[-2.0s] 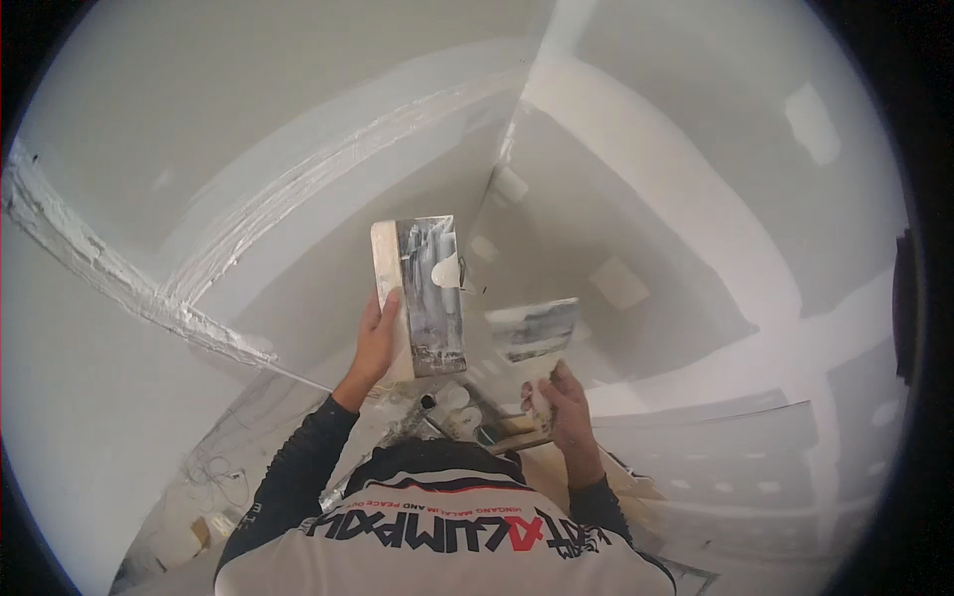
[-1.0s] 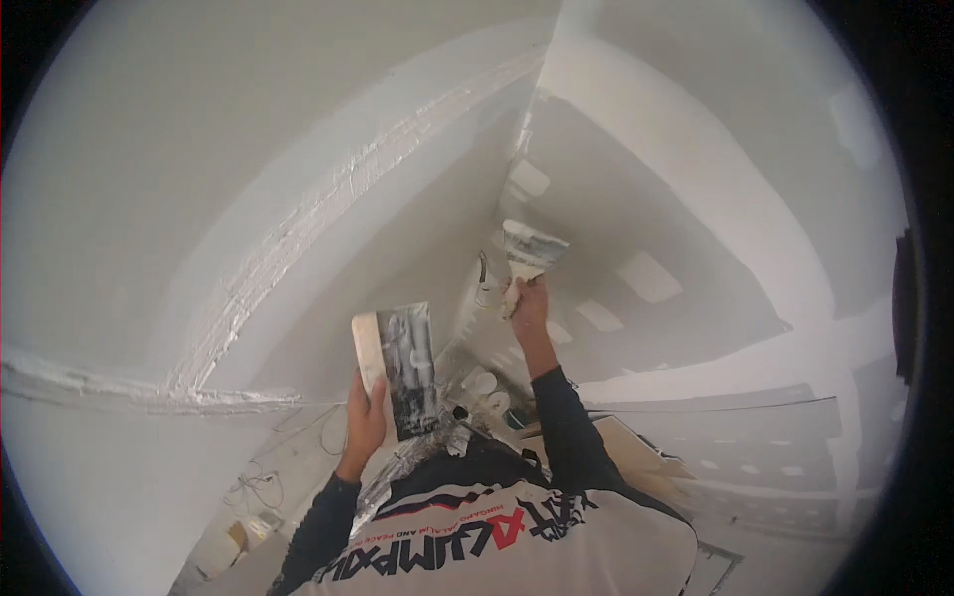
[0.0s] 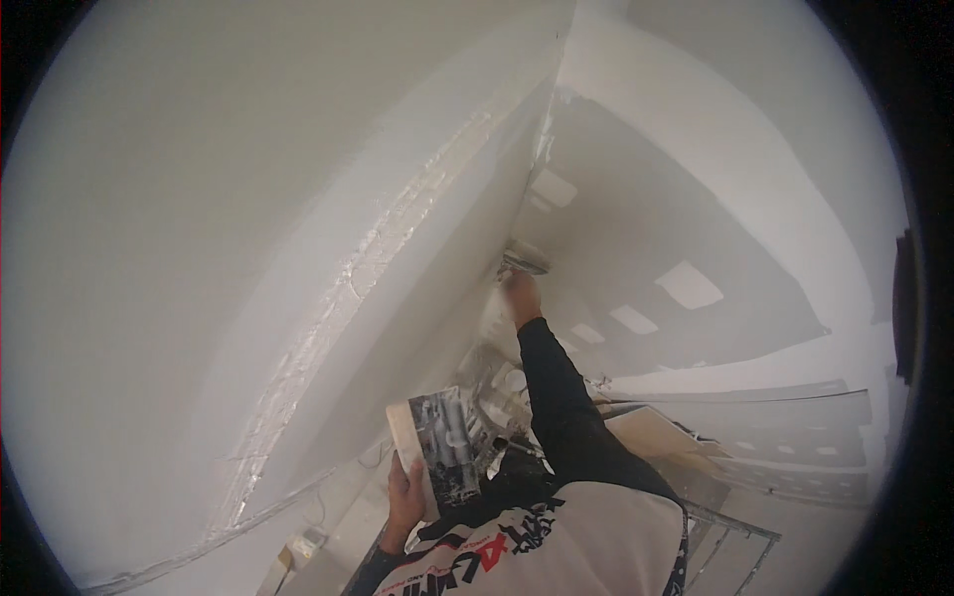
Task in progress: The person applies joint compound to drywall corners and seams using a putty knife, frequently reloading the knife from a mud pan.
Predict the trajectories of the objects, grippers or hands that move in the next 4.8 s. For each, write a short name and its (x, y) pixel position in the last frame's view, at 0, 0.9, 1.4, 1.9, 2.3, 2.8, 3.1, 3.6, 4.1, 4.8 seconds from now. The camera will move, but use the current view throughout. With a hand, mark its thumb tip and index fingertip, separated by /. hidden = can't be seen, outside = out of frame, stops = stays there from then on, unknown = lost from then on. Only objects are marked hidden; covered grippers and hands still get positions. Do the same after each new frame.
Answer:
wide scraper with wooden grip: (438, 451) (444, 435) (417, 432) (514, 383) (516, 326) (519, 350) (443, 413) (413, 473) (416, 472) (428, 462)
putty knife: (520, 264) (566, 137) (515, 88) (600, 384) (639, 374) (613, 378) (562, 306) (491, 281) (510, 273) (534, 213)
left hand: (413, 458)/(410, 442) (417, 444)/(415, 423) (396, 438)/(393, 418) (494, 368)/(519, 361) (492, 327)/(486, 302) (509, 382)/(495, 350) (439, 422)/(424, 408) (409, 480)/(396, 473) (407, 478)/(396, 472) (416, 468)/(409, 460)
right hand: (507, 261)/(504, 256) (549, 120)/(550, 116) (536, 75)/(503, 75) (606, 377)/(599, 351) (629, 409)/(637, 378) (628, 407)/(616, 380) (556, 309)/(553, 298) (490, 270)/(485, 268) (496, 272)/(497, 269) (537, 202)/(528, 204)

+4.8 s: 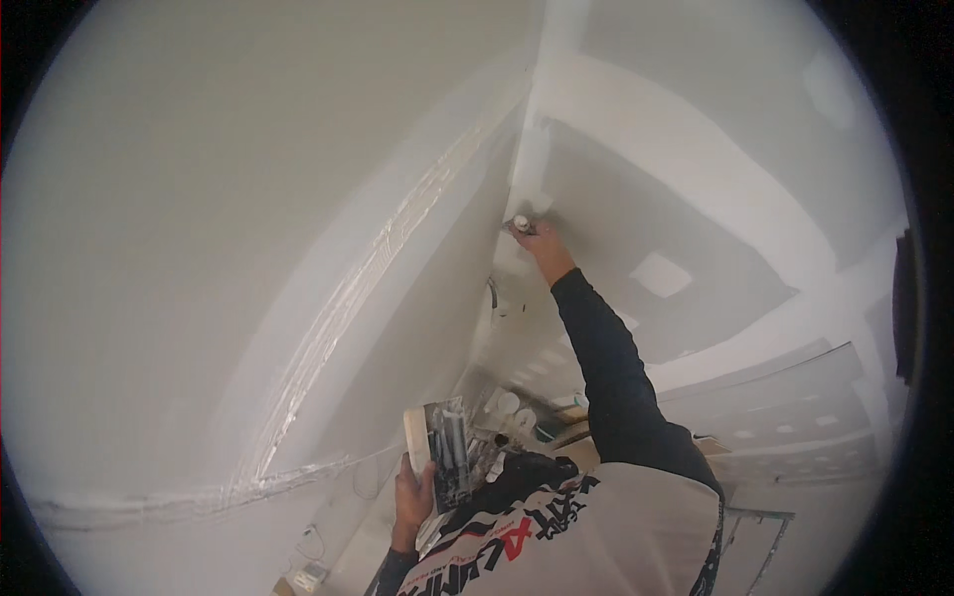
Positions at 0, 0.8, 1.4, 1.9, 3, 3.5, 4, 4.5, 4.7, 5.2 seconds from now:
wide scraper with wooden grip: (441, 454) (428, 449) (448, 444) (486, 387) (489, 333) (475, 384) (527, 410) (472, 411) (462, 408) (456, 401)
putty knife: (522, 225) (485, 98) (559, 30) (591, 251) (595, 347) (580, 225) (673, 87) (634, 43) (680, 92) (543, 378)
left hand: (431, 460)/(422, 455) (435, 446)/(428, 435) (438, 448)/(431, 436) (458, 383)/(470, 374) (481, 362)/(461, 329) (461, 396)/(451, 381) (508, 421)/(500, 402) (458, 421)/(451, 408) (446, 415)/(440, 397) (437, 399)/(443, 385)
right hand: (523, 215)/(516, 218) (532, 86)/(531, 50) (554, 24)/outside (600, 307)/(589, 266) (611, 380)/(596, 359) (584, 227)/(572, 214) (679, 74)/(666, 42) (656, 21)/(629, 18) (694, 107)/(671, 82) (559, 404)/(555, 377)

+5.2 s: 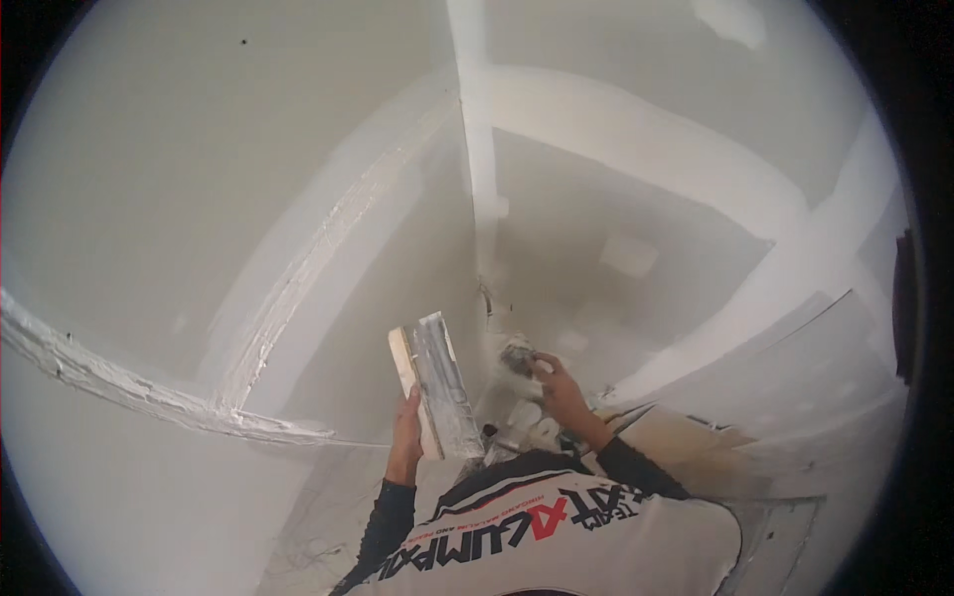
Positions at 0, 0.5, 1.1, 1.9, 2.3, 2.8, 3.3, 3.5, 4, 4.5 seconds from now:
wide scraper with wooden grip: (437, 387) (388, 441) (378, 453) (435, 421) (450, 393) (418, 433) (394, 481) (392, 481) (400, 474) (390, 468)
putty knife: (520, 359) (478, 267) (456, 216) (459, 371) (534, 360) (489, 302) (479, 303) (475, 302) (480, 288) (457, 237)
left hand: (416, 385)/(426, 376) (368, 447)/(374, 434) (359, 458)/(367, 446) (417, 415)/(424, 407) (436, 391)/(450, 386) (399, 433)/(390, 420) (377, 476)/(368, 467) (374, 474)/(367, 467) (382, 471)/(380, 463) (372, 472)/(370, 461)
right hand: (541, 383)/(530, 356) (471, 284)/(479, 268) (445, 235)/(460, 211) (497, 391)/(473, 369) (569, 385)/(547, 362) (496, 304)/(495, 299) (485, 309)/(481, 299) (483, 306)/(482, 297) (485, 283)/(487, 282) (460, 238)/(466, 238)

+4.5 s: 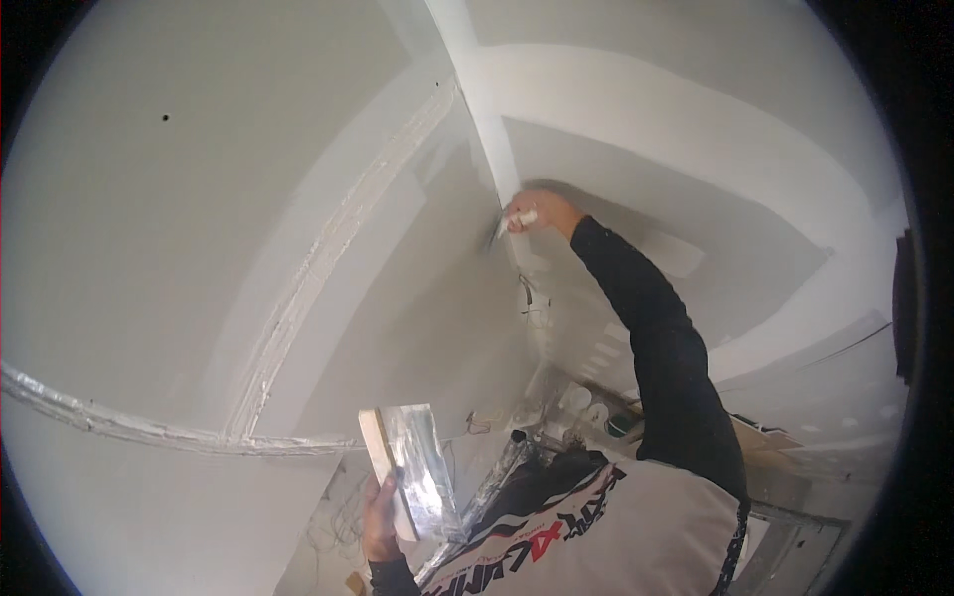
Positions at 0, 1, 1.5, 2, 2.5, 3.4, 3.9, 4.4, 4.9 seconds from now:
wide scraper with wooden grip: (408, 471) (494, 382) (599, 430) (663, 451) (652, 438) (714, 498) (708, 512) (726, 508) (758, 540)
putty knife: (507, 225) (638, 416) (587, 584) (632, 560) (611, 583) (715, 559) (722, 555) (721, 559) (764, 585)
left hand: (390, 474)/(392, 460) (483, 372)/(502, 374) (602, 414)/(606, 419) (661, 438)/(657, 443) (659, 432)/(657, 437) (717, 493)/(713, 491) (715, 505)/(708, 502) (733, 503)/(728, 496) (767, 531)/(762, 529)
right hand: (511, 226)/(517, 227) (636, 449)/(638, 419) (589, 577)/(592, 580) (626, 560)/(624, 558) (604, 585)/(611, 583) (709, 561)/(717, 560) (718, 554)/(719, 554) (714, 565)/(719, 562) (755, 593)/(762, 588)

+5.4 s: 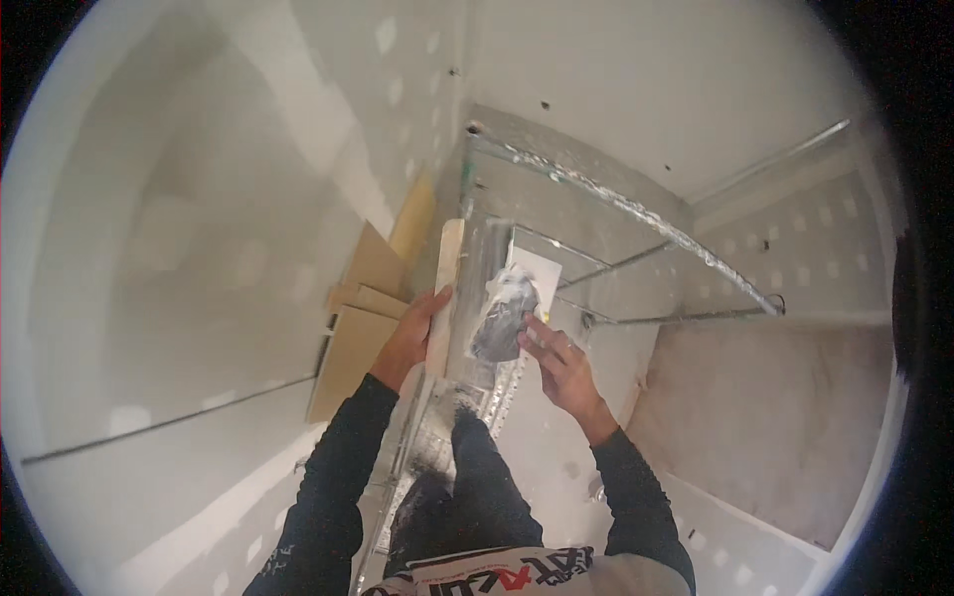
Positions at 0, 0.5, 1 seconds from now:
wide scraper with wooden grip: (468, 295) (314, 419) (237, 542)
putty knife: (507, 319) (314, 431) (234, 547)
left hand: (449, 285)/(464, 283) (281, 414)/(307, 397) (216, 548)/(231, 532)
right hand: (547, 361)/(519, 335) (388, 446)/(331, 452) (273, 570)/(248, 542)

